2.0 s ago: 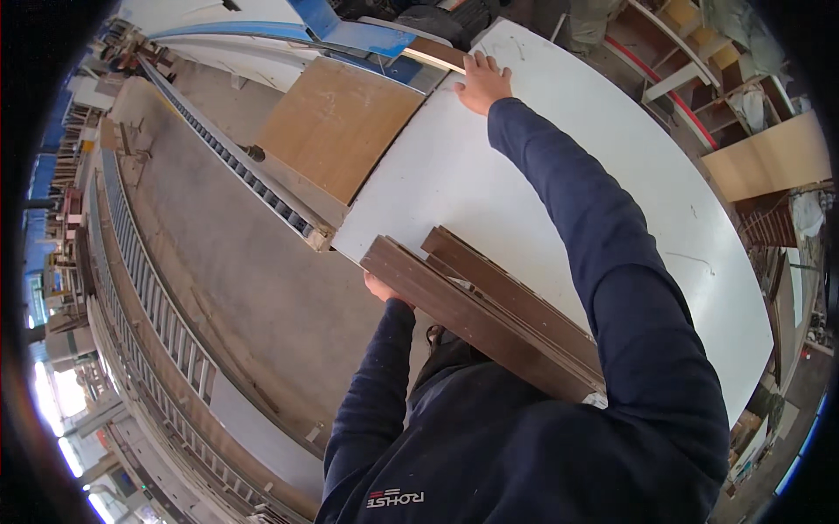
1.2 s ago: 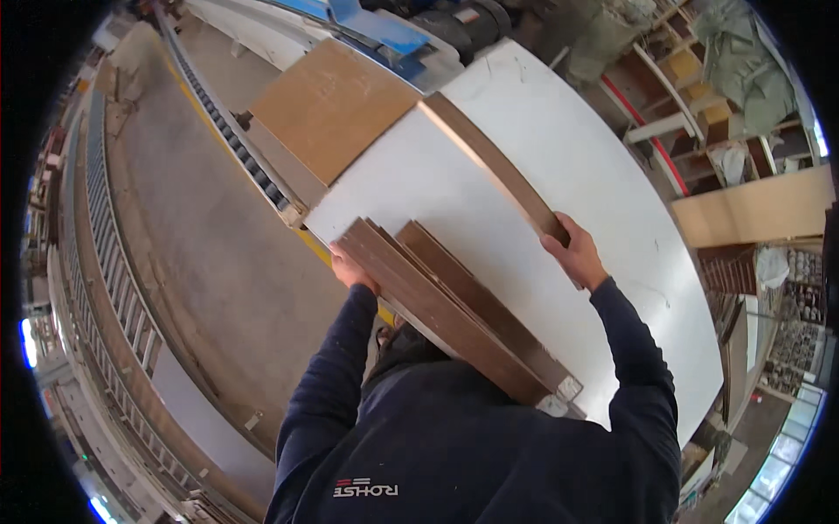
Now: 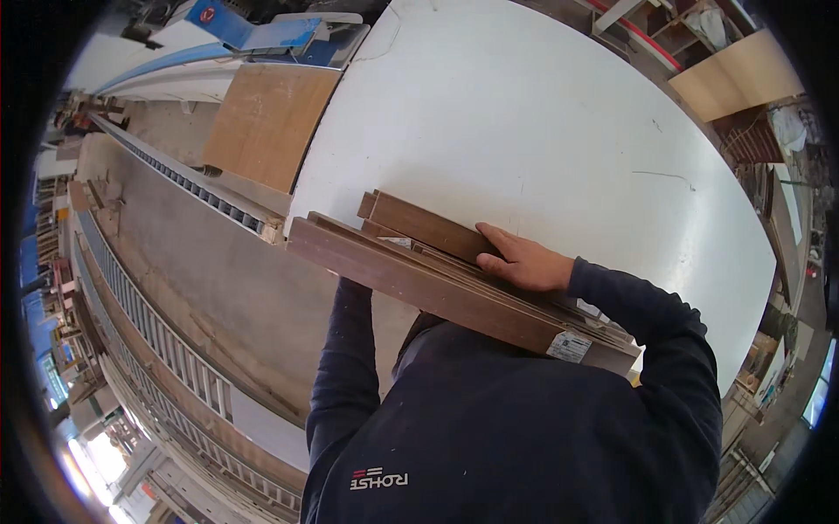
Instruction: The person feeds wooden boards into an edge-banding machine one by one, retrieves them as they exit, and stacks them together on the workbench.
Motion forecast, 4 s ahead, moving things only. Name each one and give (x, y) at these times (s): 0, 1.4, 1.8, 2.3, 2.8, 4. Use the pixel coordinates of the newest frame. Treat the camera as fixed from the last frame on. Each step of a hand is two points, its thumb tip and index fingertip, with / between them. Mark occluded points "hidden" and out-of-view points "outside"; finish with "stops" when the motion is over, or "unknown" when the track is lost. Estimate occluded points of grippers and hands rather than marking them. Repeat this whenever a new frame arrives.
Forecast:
stack of brown wooden boards: (452, 293) (446, 272) (448, 278) (433, 273) (433, 273) (456, 300)
narrow brown wooden board: hidden hidden (332, 42) (332, 42) (354, 33) (500, 257)
left hand: (337, 241)/(352, 233) (395, 263)/(439, 223) (411, 275)/(461, 256) (330, 262)/(335, 257) (333, 237)/(342, 241) (336, 224)/(351, 211)
right hand: (484, 257)/(482, 233) (431, 194)/(421, 207) (431, 203)/(421, 213) (437, 131)/(435, 122) (416, 51)/(419, 31) (587, 312)/(591, 280)

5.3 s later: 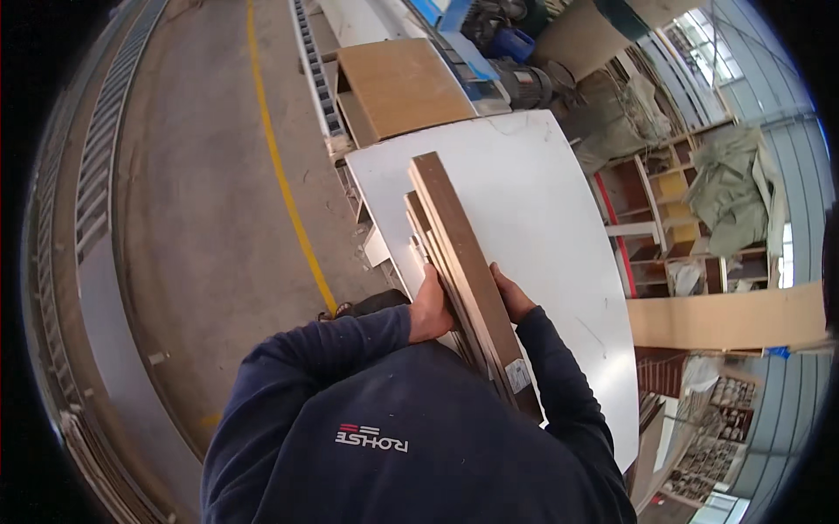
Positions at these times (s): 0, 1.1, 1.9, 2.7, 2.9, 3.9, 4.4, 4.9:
stack of brown wooden boards: (469, 282) (415, 290) (380, 298) (433, 308) (433, 308) (457, 269) (456, 267) (466, 281)
narrow brown wooden board: hidden (499, 88) (497, 107) (494, 288) (486, 295) hidden hidden (502, 269)
left hand: (431, 254)/(469, 275) (348, 222)/(348, 221) (341, 211)/(365, 217) (358, 203)/(351, 189) (394, 259)/(389, 236) (431, 236)/(472, 258) (432, 240)/(460, 268) (468, 247)/(426, 200)
right hand: (493, 263)/(468, 276) (493, 129)/(499, 130) (500, 140)/(511, 135) (499, 355)/(516, 324) (499, 360)/(512, 329) (461, 249)/(459, 216) (464, 244)/(463, 218) (469, 238)/(456, 219)

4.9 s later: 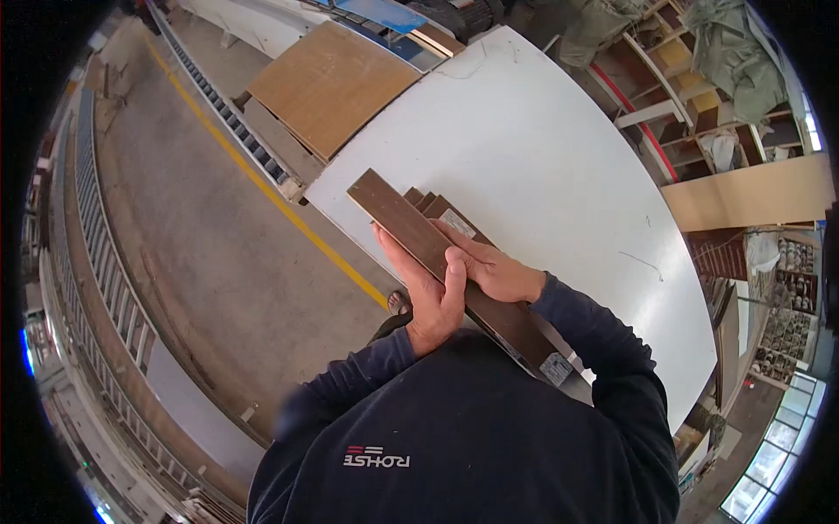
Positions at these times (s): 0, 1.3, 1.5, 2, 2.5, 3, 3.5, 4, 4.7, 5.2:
stack of brown wooden boards: (469, 291) (459, 305) (459, 305) (459, 305) (458, 295) (475, 296) (464, 295) stops
narrow brown wooden board: (505, 266) (513, 287) (513, 287) hidden hidden hidden hidden hidden hidden hidden
narrow brown wooden board: (437, 41) (508, 196) (494, 251) (492, 275) (487, 271) (488, 272) (496, 271) (496, 271) (496, 271) hidden
narrow brown wooden board: hidden hidden hidden hidden hidden hidden (446, 44) (440, 45) (512, 186) (493, 271)
left hand: (456, 258)/(389, 226) (358, 289)/(321, 258) (361, 279)/(330, 248) (372, 282)/(354, 255) (402, 265)/(419, 251) (481, 322)/(496, 267) (473, 335)/(509, 277) (376, 306)/(356, 267) (362, 287)/(351, 257) (373, 280)/(357, 246)
right hand: (453, 249)/(435, 223) (570, 294)/(575, 260) (569, 346)/(574, 310) (571, 342)/(573, 306) (484, 266)/(478, 233) (486, 273)/(482, 234) (490, 241)/(486, 207) (470, 83)/(483, 68) (567, 294)/(580, 260) (563, 351)/(570, 319)

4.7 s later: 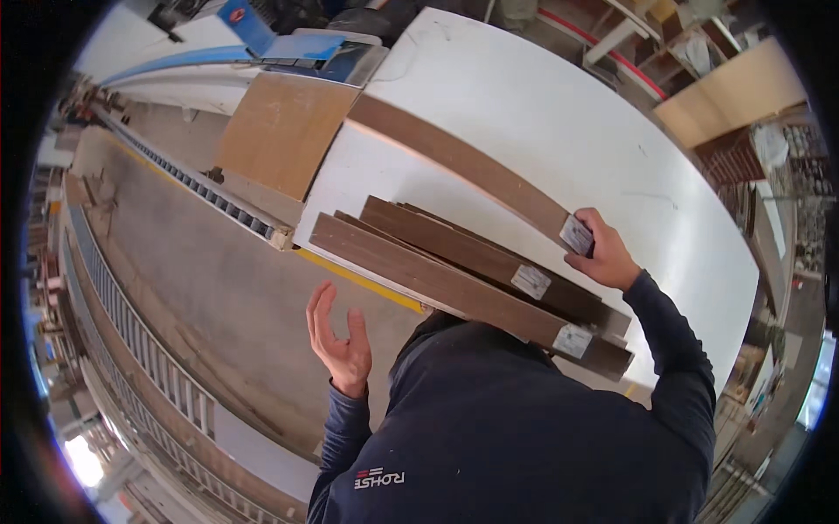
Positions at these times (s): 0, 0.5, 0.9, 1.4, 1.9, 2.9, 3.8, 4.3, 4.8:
narrow brown wooden board: (475, 168) (488, 256) (487, 261) (484, 263) (486, 260) (486, 260) hidden hidden hidden
narrow brown wooden board: hidden hidden hidden hidden (374, 47) (470, 107) (509, 271) (518, 272) (511, 273)
left hand: (359, 313)/(339, 289) (368, 303)/(344, 277) (399, 270)/(427, 258) (401, 266)/(429, 248) (390, 286)/(417, 277) (361, 317)/(375, 311) (347, 307)/(344, 296) outside outside
right hand: (573, 256)/(575, 217) (585, 316)/(583, 282) (471, 228)/(459, 206) (457, 232)/(440, 217) (428, 136)/(432, 120) (505, 152)/(516, 143) (599, 324)/(601, 296) (574, 287)/(573, 271) (536, 267)/(533, 258)

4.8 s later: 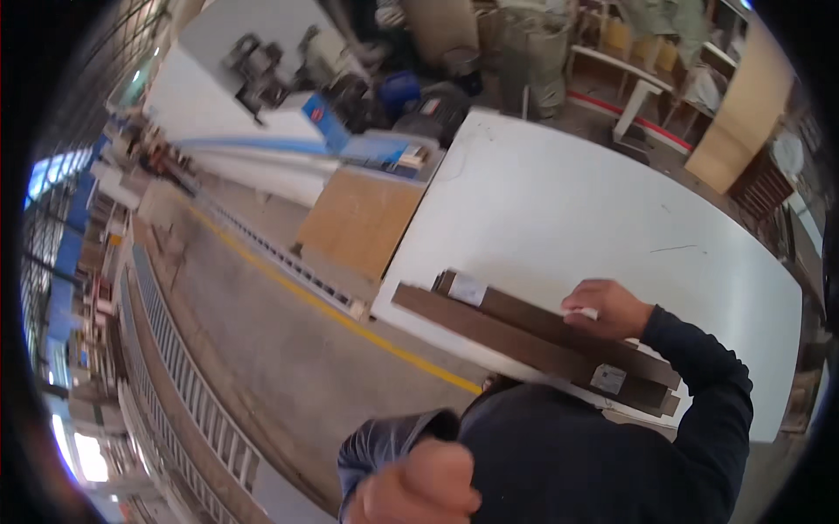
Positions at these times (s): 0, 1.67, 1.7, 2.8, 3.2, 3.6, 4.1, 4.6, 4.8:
stack of brown wooden boards: (524, 346) (524, 346) (524, 346) (524, 346) (509, 340) (515, 341) (508, 358) stops
wider brown wooden board: (413, 157) (456, 170) (460, 171) (545, 323) (544, 321) (542, 319) (539, 331) stops
narrow brown wooden board: hidden hidden hidden hidden (419, 171) (419, 171) (419, 171) (463, 164) (498, 186)
left hand: outside (375, 400)/(382, 385) (376, 398)/(383, 382) (445, 348)/(454, 334) (490, 335)/(488, 330) (505, 326)/(488, 320) (467, 367)/(456, 358) (431, 389)/(420, 384) (426, 377)/(414, 369)
right hand: (571, 318)/(568, 310) (482, 195)/(492, 180) (489, 198)/(500, 184) (643, 370)/(634, 334) (506, 295)/(494, 272) (505, 303)/(492, 277) (478, 194)/(478, 176) (509, 192)/(517, 182) (563, 230)/(568, 216)

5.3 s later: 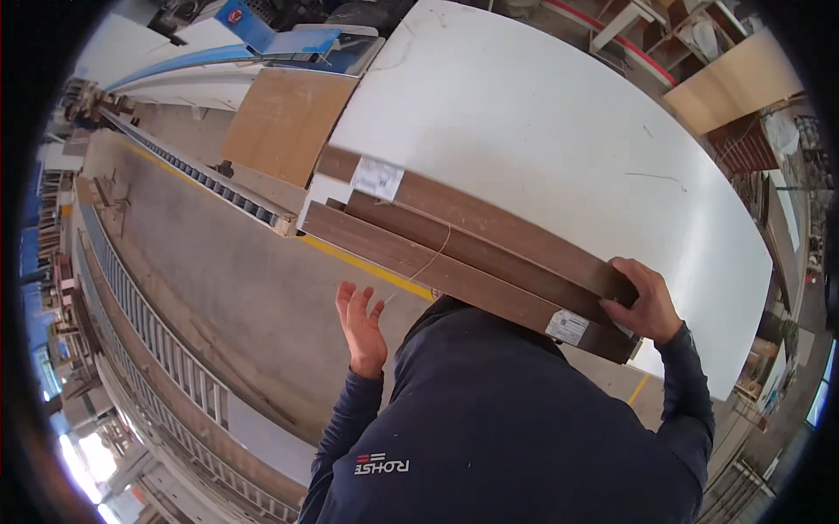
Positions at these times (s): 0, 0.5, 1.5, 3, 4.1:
stack of brown wooden boards: (459, 279) (459, 279) (480, 249) (470, 280) (470, 280)
narrow brown wooden board: (488, 223) (501, 253) (504, 225) (504, 257) (504, 257)
narrow brown wooden board: hidden hidden (345, 62) (555, 231) (648, 268)
left hand: (354, 295)/(349, 282) (371, 287)/(372, 267) (431, 276)/(462, 254) (404, 292)/(405, 271) (407, 288)/(427, 275)
right hand: (611, 302)/(613, 265) (621, 314)/(616, 274) (514, 206)/(506, 222) (629, 289)/(635, 242) (638, 321)/(657, 276)

